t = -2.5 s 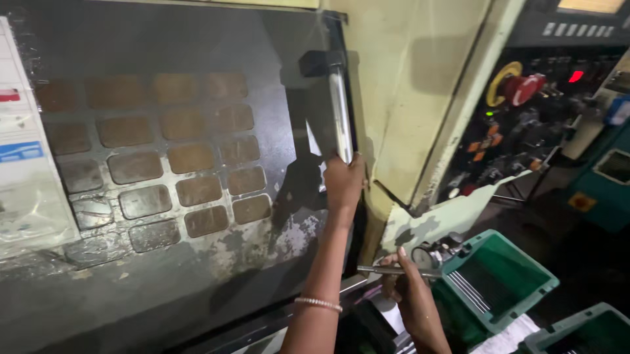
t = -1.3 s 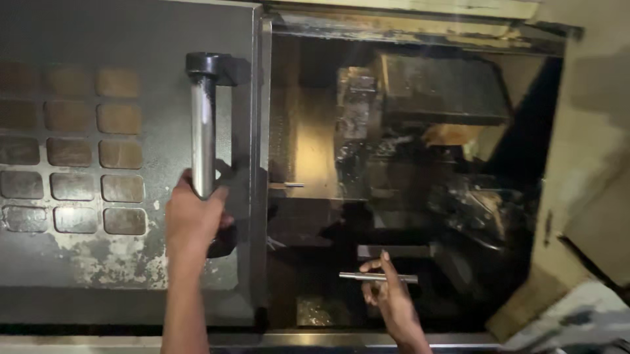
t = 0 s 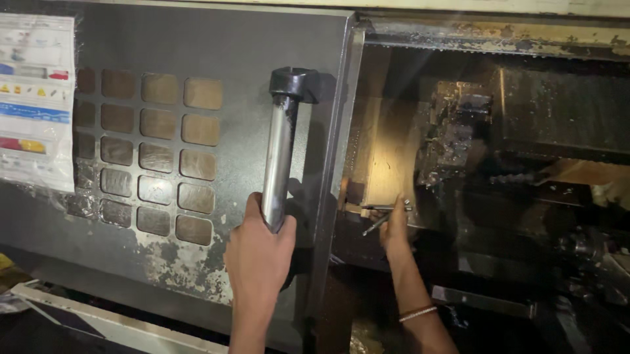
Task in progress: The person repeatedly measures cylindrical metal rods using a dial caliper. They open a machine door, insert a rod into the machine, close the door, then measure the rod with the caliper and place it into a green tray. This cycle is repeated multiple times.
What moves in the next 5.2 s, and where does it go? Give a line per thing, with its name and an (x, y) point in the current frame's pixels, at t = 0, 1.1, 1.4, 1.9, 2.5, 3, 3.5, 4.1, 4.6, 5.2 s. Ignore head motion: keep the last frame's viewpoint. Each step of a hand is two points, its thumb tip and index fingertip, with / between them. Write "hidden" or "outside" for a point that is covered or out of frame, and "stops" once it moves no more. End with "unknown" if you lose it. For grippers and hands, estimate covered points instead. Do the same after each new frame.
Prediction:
grey sliding machine door: (116, 151) (113, 152) (114, 151) (112, 152) (112, 151) (114, 152) (115, 122) (117, 149) (200, 160) (385, 149)
steel rod: (384, 206) (366, 208) (366, 208) (368, 206) (370, 204) (362, 206) (367, 207) (371, 227) hidden hidden
steel rod: (378, 223) (388, 220) (387, 215) (389, 222) (390, 213) (373, 227) (374, 234) outside outside hidden
left hand: (288, 219)/(257, 198) (287, 220)/(255, 198) (285, 217)/(253, 196) (285, 215)/(251, 195) (287, 215)/(260, 200) (285, 214)/(258, 201) (287, 216)/(258, 196) (297, 225)/(290, 219) (433, 254)/(412, 230) outside
right hand: (407, 188)/(386, 193) (379, 203)/(383, 206) (375, 205)/(382, 206) (374, 205)/(381, 204) (374, 203)/(380, 202) (372, 195)/(371, 201) (377, 199)/(373, 207) (478, 298)/(475, 296) outside outside

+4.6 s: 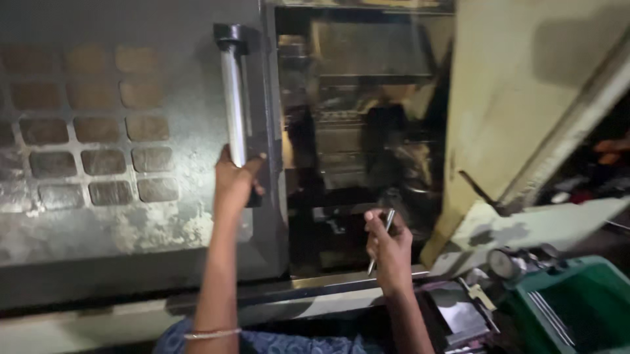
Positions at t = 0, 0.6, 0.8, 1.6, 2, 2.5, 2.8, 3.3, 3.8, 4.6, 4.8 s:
grey sliding machine door: (43, 131) (223, 92) (252, 91) (266, 92) stops
steel rod: (381, 241) (578, 215) (569, 212) (472, 285) (476, 299) (469, 308) (472, 300) (477, 292) (478, 288) (485, 288) (490, 293)
left hand: (261, 158)/(248, 147) (431, 152)/(418, 144) (460, 151)/(444, 144) (465, 151)/(447, 138) (468, 152)/(446, 135) (466, 150)/(449, 139) (466, 151)/(450, 142) (466, 149)/(451, 143) (466, 151)/(450, 142) (465, 155)/(450, 143) (467, 168)/(445, 147)
right hand: (371, 217)/(372, 219) (571, 202)/(575, 186) (568, 215)/(564, 189) (471, 296)/(472, 278) (463, 307)/(468, 294) (452, 321)/(454, 308) (457, 319)/(458, 301) (463, 310)/(469, 292) (464, 303)/(470, 284) (478, 291)/(489, 297) (479, 289)/(487, 289)

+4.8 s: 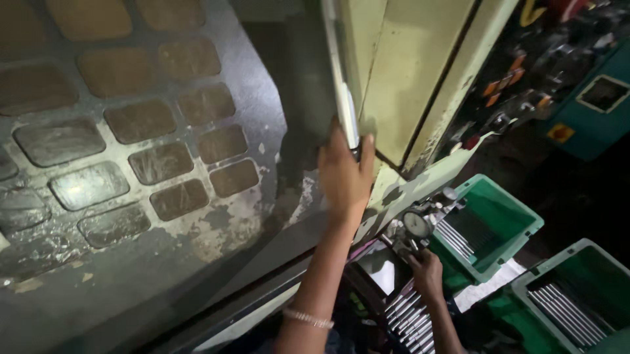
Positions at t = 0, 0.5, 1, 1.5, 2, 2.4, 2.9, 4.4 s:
steel rod: (413, 248) (396, 289) (339, 323) (377, 304) (353, 316) (348, 317) (351, 319) (392, 298)
light notched metal gauge plate: hidden hidden (339, 313) (363, 326) (340, 323) (341, 324) (342, 328) (359, 317)
dark metal gauge plate: hidden hidden hidden hidden hidden (332, 348) (331, 350) (306, 326)
left hand: (370, 140)/(340, 119) (352, 269)/(350, 253) (312, 277)/(339, 284) (350, 311)/(361, 308) (327, 311)/(340, 308) (328, 314)/(335, 305) (329, 315)/(338, 318) (287, 301)/(304, 321)
right hand: (404, 249)/(410, 244) (394, 287)/(392, 281) (341, 335)/(344, 325) (380, 313)/(374, 327) (365, 329)/(361, 317) (362, 333)/(358, 324) (365, 334)/(361, 329) (377, 307)/(372, 307)

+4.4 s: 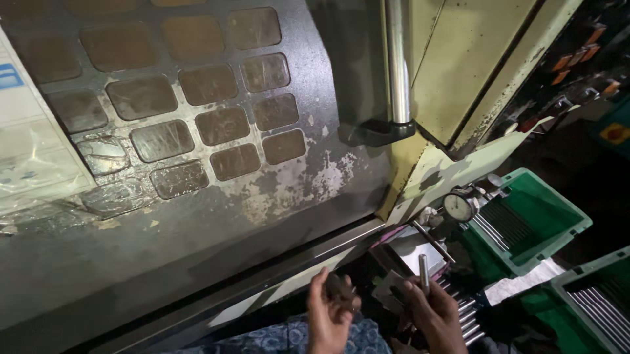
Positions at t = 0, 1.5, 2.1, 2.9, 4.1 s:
steel rod: (424, 277) (389, 317) (382, 340) hidden (378, 340)
dark metal gauge plate: (340, 292) (385, 323) (384, 330) (387, 332) (376, 336)
left hand: (323, 268)/(338, 288) (379, 294)/(384, 316) (380, 309)/(385, 333) (375, 307)/(374, 327) (353, 350)/(375, 313)
right hand: (410, 284)/(403, 285) (401, 323)/(388, 316) (391, 343)/(380, 316) (399, 329)/(390, 313) (383, 341)/(380, 325)

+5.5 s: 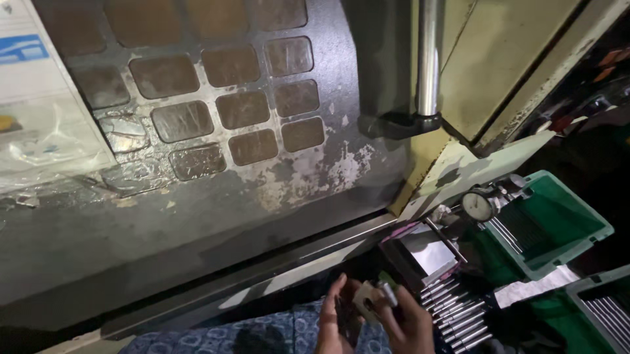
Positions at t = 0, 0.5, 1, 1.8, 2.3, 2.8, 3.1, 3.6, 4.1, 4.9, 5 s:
steel rod: (390, 296) (377, 298) (458, 229) (453, 238) (443, 249) (444, 251) (444, 250) (452, 235) (454, 234) (507, 225) (509, 226)
left hand: (340, 276)/(355, 284) (349, 285)/(359, 269) (354, 285)/(355, 280) (355, 291)/(359, 288) (355, 291)/(357, 287) (354, 290)/(357, 286) (355, 290)/(357, 287) (354, 291)/(358, 288) (357, 288)/(360, 284) (421, 300)/(427, 302) (425, 305)/(432, 302)
right hand: (380, 302)/(380, 293) (374, 314)/(381, 302) (458, 237)/(461, 231) (435, 247)/(443, 243) (431, 260)/(435, 251) (431, 259)/(434, 251) (430, 258)/(433, 255) (438, 242)/(446, 233) (438, 246)/(447, 231) (496, 213)/(491, 234) (499, 214)/(495, 240)

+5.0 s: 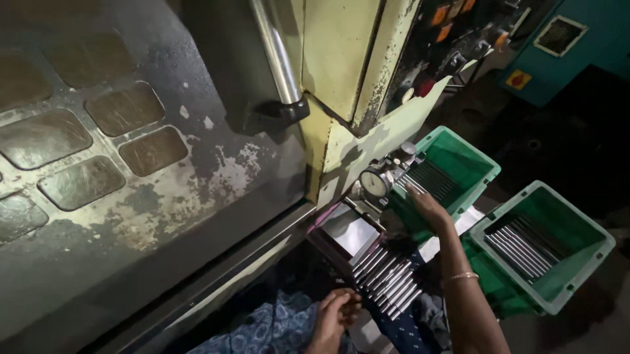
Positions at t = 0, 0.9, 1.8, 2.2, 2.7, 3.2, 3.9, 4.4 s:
steel rod: hidden (389, 283) (352, 301) (324, 275) (137, 145) (138, 137) stops
left hand: (349, 285)/(356, 280) (363, 267)/(367, 273) (353, 314)/(345, 292) (186, 266)/(174, 247) (50, 146)/outside (62, 150)/outside stops
right hand: (401, 178)/(405, 202) (399, 253)/(394, 256) (361, 302)/(342, 284) (322, 269)/(298, 265) (110, 140)/(96, 104) (115, 133)/(101, 96) (119, 133)/(101, 100) (122, 133)/(100, 99)

